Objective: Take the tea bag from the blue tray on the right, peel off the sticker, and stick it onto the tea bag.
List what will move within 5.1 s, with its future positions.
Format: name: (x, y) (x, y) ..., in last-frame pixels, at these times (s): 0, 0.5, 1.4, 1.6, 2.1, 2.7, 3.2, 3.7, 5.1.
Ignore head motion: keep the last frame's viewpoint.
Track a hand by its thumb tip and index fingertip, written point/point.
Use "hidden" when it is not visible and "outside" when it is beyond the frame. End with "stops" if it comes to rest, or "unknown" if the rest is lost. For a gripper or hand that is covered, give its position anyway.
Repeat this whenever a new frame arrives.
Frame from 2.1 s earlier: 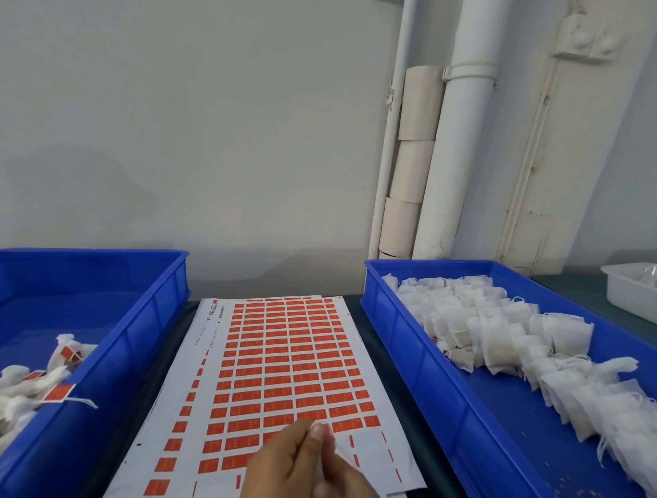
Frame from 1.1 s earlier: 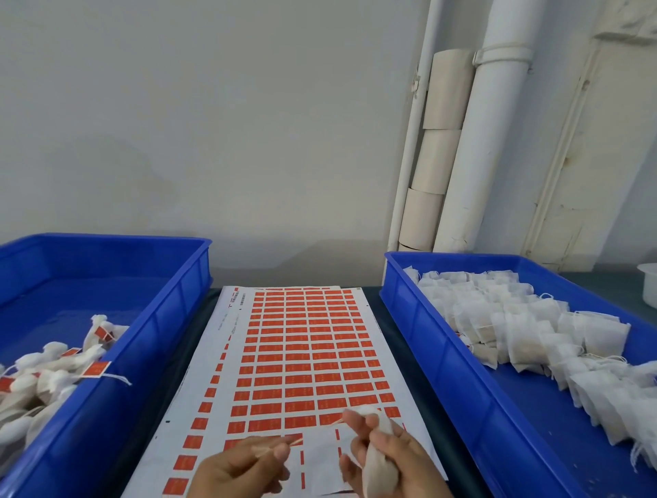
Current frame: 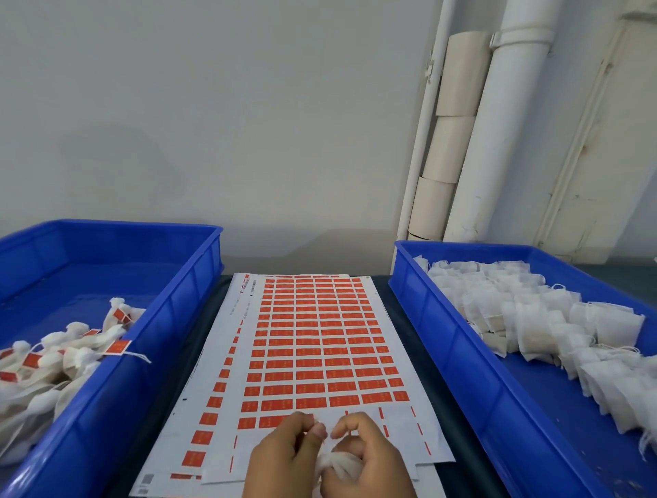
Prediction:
white drawstring tea bag: (339, 466) (337, 428) (359, 473) (361, 472) outside (369, 474) hidden hidden hidden
left hand: (318, 407)/(318, 423) (324, 386)/(327, 387) (343, 441)/(343, 433) (330, 431)/(329, 437) (298, 377)/(300, 381) (326, 423)/(302, 380) (323, 426)/(302, 394) (312, 415)/(304, 396) (312, 407)/(311, 396)
right hand: (305, 455)/(322, 429) (323, 412)/(318, 413) (330, 435)/(321, 450) (331, 432)/(322, 451) (339, 492)/(327, 452) (348, 394)/(332, 408) (316, 416)/(315, 382) (317, 416)/(315, 397) (317, 413)/(316, 402)

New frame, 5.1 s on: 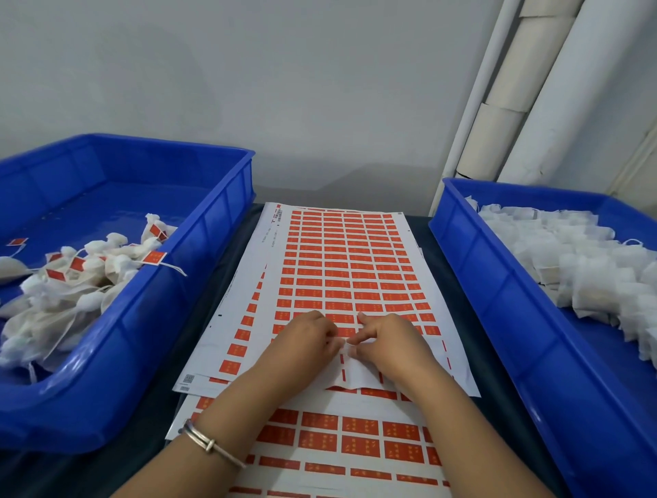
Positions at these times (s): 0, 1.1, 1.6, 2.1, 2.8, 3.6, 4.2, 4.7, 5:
white drawstring tea bag: hidden hidden (409, 378) (415, 375) (355, 382) (358, 380) (362, 375) (357, 383) (361, 376)
red sticker label: hidden (314, 323) (298, 308) (305, 316) (347, 327) (370, 336) (383, 333) (383, 341) (380, 335)
left hand: (343, 335)/(342, 325) (312, 307)/(312, 307) (287, 291)/(291, 294) (295, 298)/(301, 307) (340, 319)/(353, 320) (344, 325)/(357, 330) (359, 315)/(373, 332) (376, 318)/(376, 322) (372, 314)/(375, 321)
right hand: (346, 342)/(346, 332) (348, 334)/(348, 334) (393, 287)/(385, 306) (398, 337)/(400, 350) (366, 329)/(367, 337) (372, 302)/(373, 308) (378, 294)/(376, 299) stops

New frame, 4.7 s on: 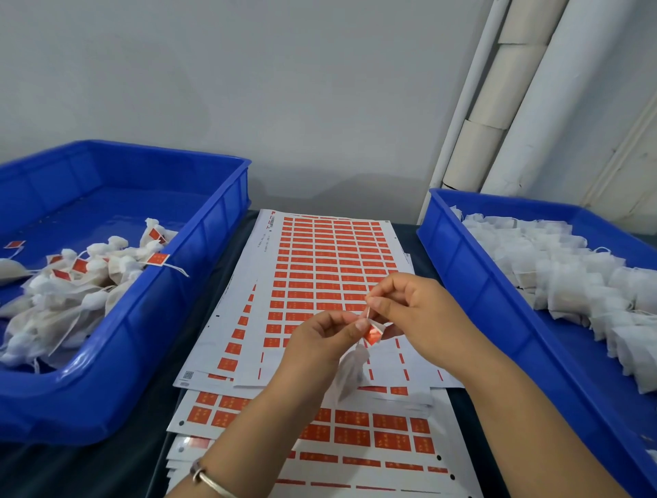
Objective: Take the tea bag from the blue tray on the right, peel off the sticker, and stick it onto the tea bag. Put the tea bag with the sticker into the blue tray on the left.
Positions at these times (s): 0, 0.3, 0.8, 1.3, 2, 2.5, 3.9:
white drawstring tea bag: (349, 372) (353, 366) (351, 376) (131, 233) (86, 288) stops
red sticker label: (373, 334) (370, 328) (359, 329) (115, 149) (58, 270) stops
white drawstring tea bag: (569, 292) (569, 292) (569, 292) hidden hidden hidden (394, 345)
left hand: (366, 315)/(367, 320) (363, 311)/(366, 318) (360, 318)/(363, 327) (141, 145)/(131, 165) (358, 330)/(357, 324) (391, 374)/(379, 349) (418, 321)/(402, 264)
right hand: (365, 294)/(365, 299) (365, 294)/(366, 297) (352, 320)/(364, 259) (272, 321)/(273, 292) (487, 238)/(472, 232) (504, 287)/(527, 255) (393, 305)/(385, 299)

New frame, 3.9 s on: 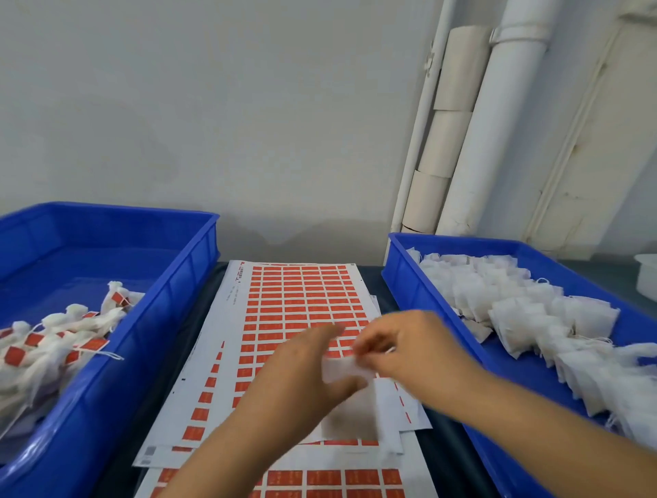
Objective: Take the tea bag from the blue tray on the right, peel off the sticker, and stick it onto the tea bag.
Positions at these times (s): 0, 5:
white drawstring tea bag: (349, 404) (337, 431)
left hand: (376, 373)/(359, 317) (339, 410)/(341, 386)
right hand: (352, 359)/(343, 356) (323, 409)/(313, 419)

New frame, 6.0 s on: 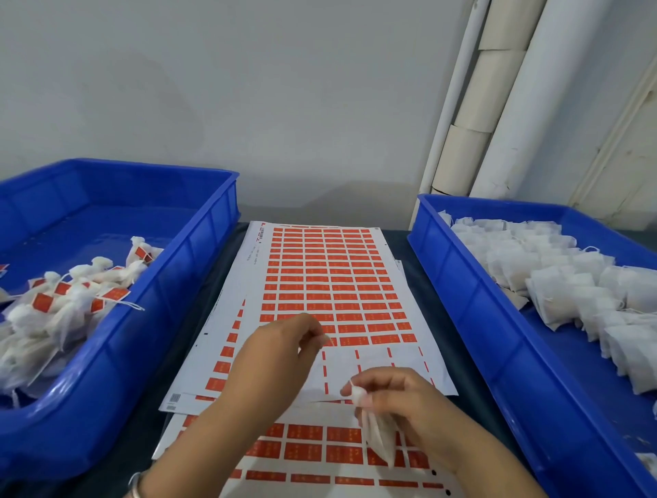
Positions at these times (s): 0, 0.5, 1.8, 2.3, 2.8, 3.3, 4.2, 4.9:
white drawstring tea bag: (378, 429) (356, 389) (321, 385) (324, 386) (326, 385) (328, 391) hidden hidden
left hand: (329, 333)/(329, 331) (287, 348)/(278, 327) (290, 369)/(292, 347) (294, 354)/(287, 353) (286, 364)/(289, 343) (288, 365)/(291, 352) (283, 354)/(274, 322) (288, 351)/(286, 343)
right hand: (350, 397)/(337, 399) (338, 328)/(322, 345) (308, 323)/(296, 344) (311, 322)/(297, 343) (314, 324)/(301, 345) (314, 326)/(299, 348) (299, 375)/(301, 333) (282, 357)/(283, 338)

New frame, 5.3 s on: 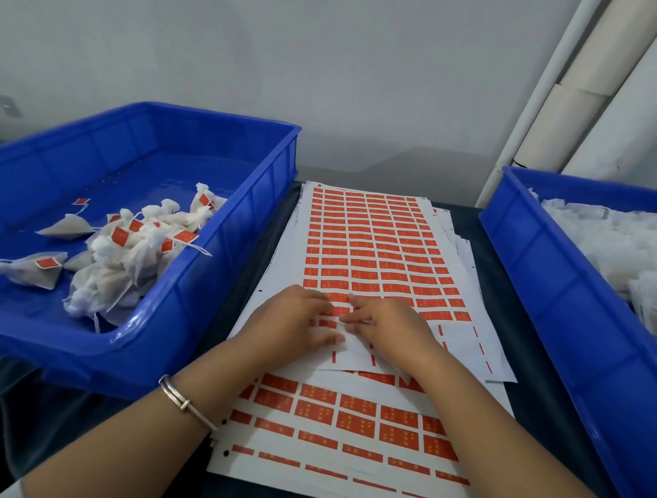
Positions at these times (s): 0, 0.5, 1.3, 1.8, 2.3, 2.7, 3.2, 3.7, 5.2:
white drawstring tea bag: hidden (400, 424) (369, 401) (366, 406) (370, 404) (371, 409) (433, 463) (412, 387) (428, 376)
red sticker label: (327, 323) hidden hidden hidden (325, 323) (322, 317) (302, 312) (335, 310) (444, 332)
white sheet of red stickers: (378, 267) (376, 260) (388, 256) (385, 254) (387, 258) (386, 257) (378, 265) (378, 275) (378, 275)
left hand: (342, 329)/(337, 302) (338, 306)/(337, 293) (346, 320)/(346, 299) (347, 313)/(350, 304) (347, 323)/(348, 309) (336, 310)/(340, 312) (296, 294)/(299, 300) (329, 294)/(334, 300) (423, 325)/(434, 323)
right hand: (347, 315)/(338, 305) (334, 341)/(339, 375) (359, 322)/(356, 315) (357, 322)/(362, 324) (356, 325)/(356, 328) (358, 327)/(361, 331) (398, 367)/(411, 401) (413, 308)/(393, 318) (441, 304)/(448, 291)

